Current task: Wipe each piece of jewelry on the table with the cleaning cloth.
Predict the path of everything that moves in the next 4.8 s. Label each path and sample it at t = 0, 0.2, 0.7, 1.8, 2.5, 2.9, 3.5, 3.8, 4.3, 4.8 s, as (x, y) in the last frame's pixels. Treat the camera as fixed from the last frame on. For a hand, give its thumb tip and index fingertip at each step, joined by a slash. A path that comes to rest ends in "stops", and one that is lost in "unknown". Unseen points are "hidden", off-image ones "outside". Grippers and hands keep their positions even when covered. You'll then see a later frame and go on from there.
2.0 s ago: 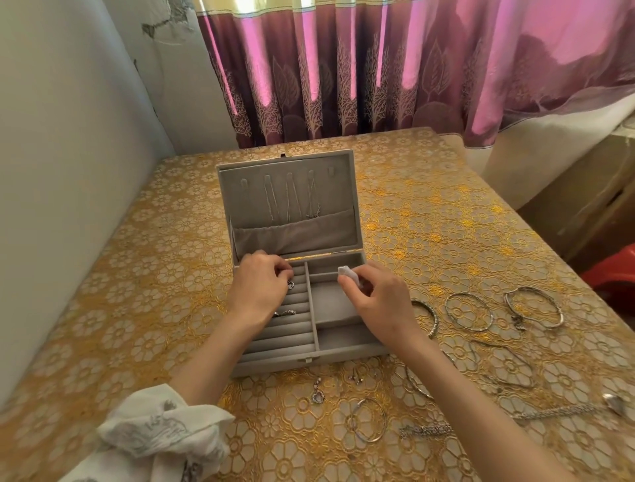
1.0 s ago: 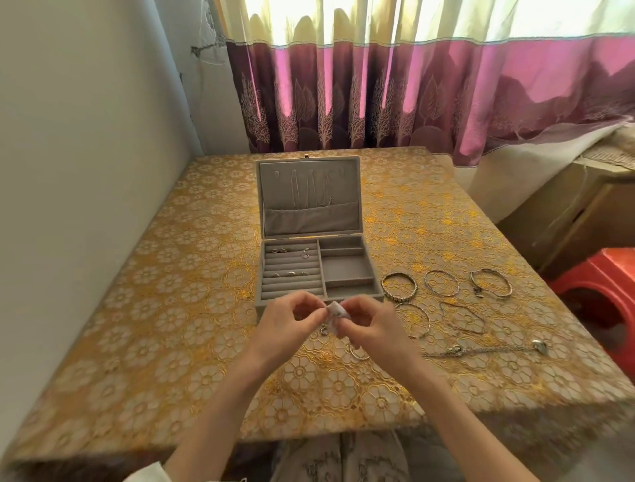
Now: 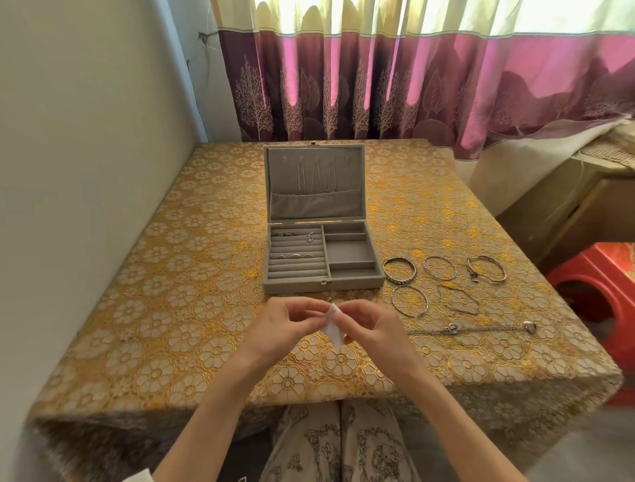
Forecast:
small white cleaning cloth: (333, 325) (337, 329) (337, 337) (355, 315) (332, 324) (328, 327) (332, 330) (332, 324) (336, 331) (332, 340)
silver drop earring: (328, 305) (328, 305) (328, 305) (330, 323) (328, 330) stops
left hand: (332, 316)/(340, 306) (332, 319)/(340, 310) (337, 324)/(333, 323) (330, 316)/(333, 310) (331, 325)/(332, 317) (324, 330)/(331, 325) (323, 329)/(331, 327) (318, 322)/(326, 317) (322, 327)/(330, 321) (322, 326)/(329, 327)
right hand: (329, 315)/(326, 309) (335, 322)/(330, 318) (335, 327)/(331, 325) (359, 312)/(356, 307) (331, 318)/(326, 320) (327, 327)/(326, 325) (332, 332)/(330, 329) (336, 324)/(332, 321) (332, 329)/(326, 322) (324, 327)/(323, 341)

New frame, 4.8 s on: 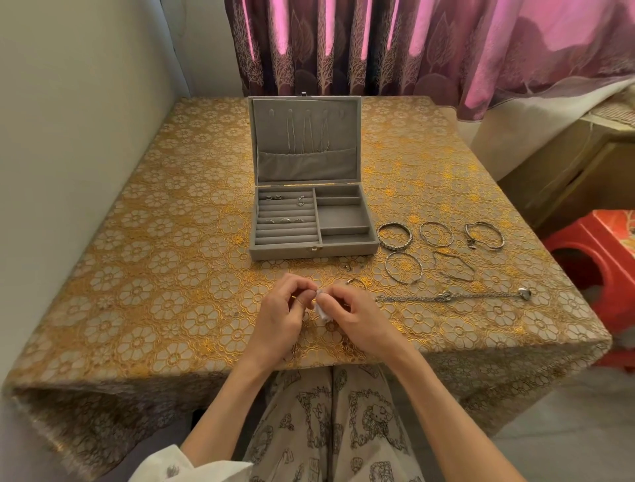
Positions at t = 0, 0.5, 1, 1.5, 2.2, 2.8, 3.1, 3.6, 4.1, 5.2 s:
small white cleaning cloth: (322, 307) (321, 298) (323, 306) (321, 300) (332, 287) (327, 293) (342, 281) (344, 197) (341, 193) (342, 190)
silver drop earring: (316, 297) (313, 292) (315, 291) (314, 293) (318, 305) (322, 306) (315, 288) (302, 202) (307, 205) (311, 202)
left hand: (312, 293)/(320, 295) (305, 287)/(314, 287) (312, 289)/(318, 286) (309, 289)/(316, 282) (318, 292)/(316, 278) (319, 295)/(320, 284) (311, 276)/(316, 265) (301, 189)/(308, 189) (306, 184)/(310, 187) (313, 183)/(316, 178)
right hand: (314, 295)/(312, 308) (313, 298)/(314, 306) (315, 299)/(316, 311) (315, 303)/(317, 310) (330, 283)/(324, 280) (324, 291)/(320, 295) (340, 276)/(331, 281) (343, 200)/(338, 207) (339, 193)/(338, 200) (341, 189)/(337, 193)

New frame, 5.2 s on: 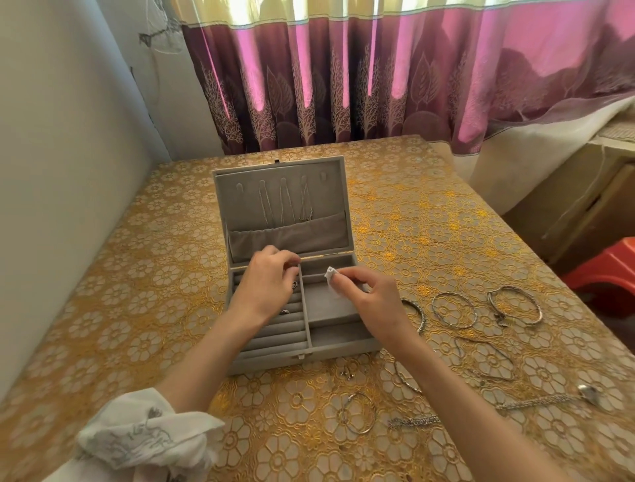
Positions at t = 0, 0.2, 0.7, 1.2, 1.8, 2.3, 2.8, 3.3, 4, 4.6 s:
small white cleaning cloth: (330, 275) (328, 293) (326, 380) (360, 435) (393, 407) (369, 413) (325, 458) (325, 459) (325, 455) (323, 448)
tiny stud earring: (347, 374) (347, 374) (347, 374) (347, 374) (346, 376) (340, 422) (319, 427) (309, 428) (315, 433) (317, 424)
left hand: (296, 262)/(300, 254) (321, 280)/(329, 268) (336, 361)/(339, 358) (353, 415)/(358, 404) (344, 364)/(342, 358) (342, 428)/(348, 431) (319, 430)/(328, 430) (313, 434)/(318, 435) (314, 442)/(314, 414) (319, 428)/(315, 411)
right hand: (328, 275)/(325, 279) (333, 289)/(322, 289) (329, 383)/(325, 384) (357, 421)/(352, 422) (391, 391)/(394, 403) (366, 402)/(365, 399) (323, 441)/(314, 432) (319, 435)/(317, 441) (322, 437)/(317, 432) (320, 432)/(317, 428)

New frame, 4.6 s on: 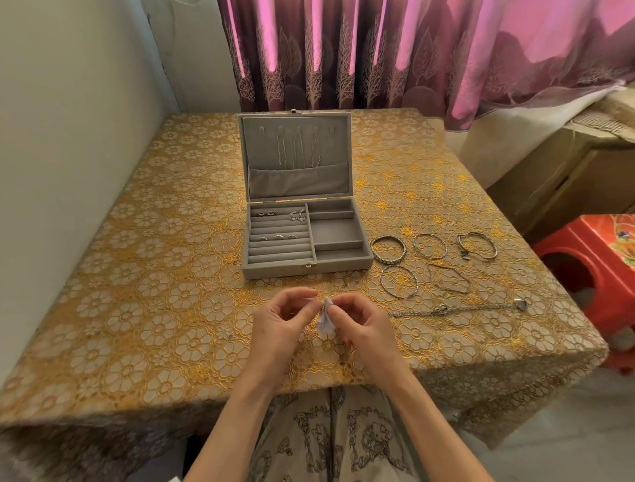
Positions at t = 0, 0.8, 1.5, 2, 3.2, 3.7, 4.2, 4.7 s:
small white cleaning cloth: (325, 317) (325, 331) (326, 338) (336, 331) (331, 326) (334, 318) (327, 231) (329, 226)
tiny stud earring: (321, 303) (326, 312) (323, 313) (327, 318) (321, 310) (304, 297) (258, 222) (262, 218)
left hand: (323, 303)/(320, 293) (328, 312)/(331, 308) (323, 312)/(326, 313) (325, 316)/(328, 317) (321, 312)/(323, 305) (304, 297)/(304, 293) (258, 216)/(260, 220) (258, 210)/(255, 213)
right hand: (324, 306)/(321, 305) (325, 312)/(328, 323) (321, 317)/(321, 327) (328, 310)/(324, 324) (332, 308)/(321, 313) (334, 296)/(323, 304) (326, 215)/(322, 223) (330, 214)/(327, 217)

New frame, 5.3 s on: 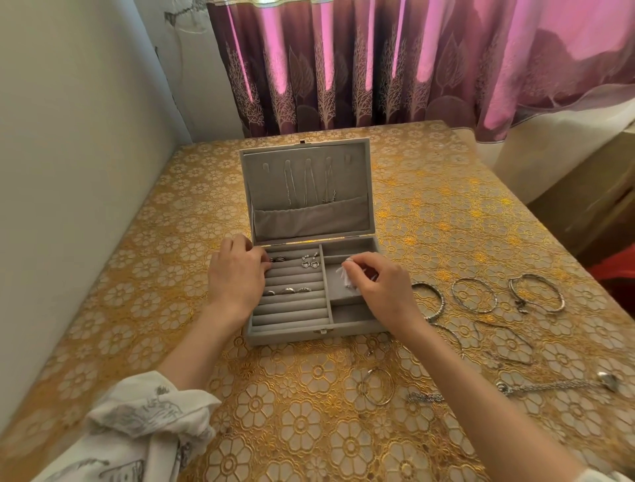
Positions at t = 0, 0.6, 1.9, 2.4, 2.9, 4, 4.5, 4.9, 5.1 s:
small white cleaning cloth: (346, 274) (357, 349) (375, 418) (419, 384) (416, 389) (350, 422) (355, 422) (350, 430) (354, 436)
tiny stud earring: (371, 352) hidden hidden (366, 351) (369, 352) (345, 398) (349, 403) stops
left hand: (267, 257)/(260, 254) (357, 342)/(353, 320) (374, 407)/(372, 398) (365, 355)/(368, 338) (372, 355)/(374, 355) (342, 402)/(349, 405) (348, 412)/(354, 409) (341, 403)/(352, 408) (340, 408)/(351, 416)
right hand: (346, 263)/(343, 266) (367, 339)/(347, 333) (377, 413)/(366, 410) (423, 381)/(410, 373) (423, 387)/(409, 376) (346, 413)/(342, 412) (346, 403)/(348, 418) (343, 411)/(344, 418) (342, 416)/(346, 427)

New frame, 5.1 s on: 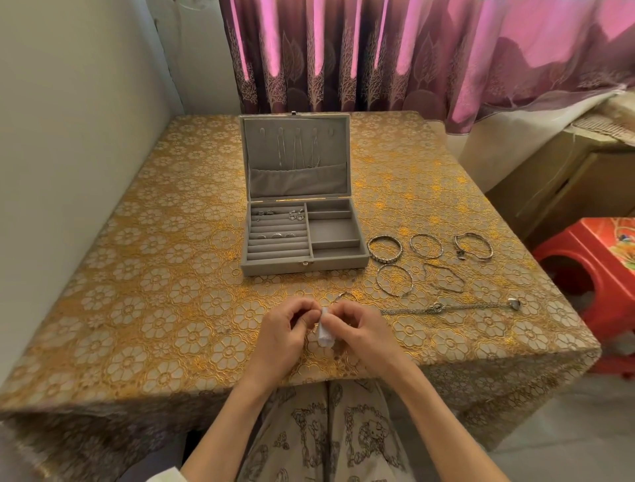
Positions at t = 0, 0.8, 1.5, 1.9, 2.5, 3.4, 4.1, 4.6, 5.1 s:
small white cleaning cloth: (325, 329) (327, 327) (326, 320) (329, 309) (328, 321) (337, 308) (327, 233) (324, 220) (323, 221)
tiny stud earring: (320, 314) (327, 313) (322, 310) (319, 313) (323, 317) (322, 314) (263, 212) (268, 215) (268, 215)
left hand: (316, 313)/(324, 316) (326, 317)/(332, 310) (319, 313)/(325, 306) (316, 314)/(324, 308) (321, 321)/(321, 309) (320, 319)/(325, 311) (261, 211)/(264, 212) (265, 210)/(267, 213) (266, 208)/(269, 212)
right hand: (318, 315)/(320, 324) (326, 315)/(325, 323) (327, 312)/(325, 319) (332, 303)/(328, 305) (323, 315)/(322, 316) (338, 304)/(331, 307) (327, 228)/(324, 233) (323, 220)/(322, 222) (324, 221)/(322, 224)

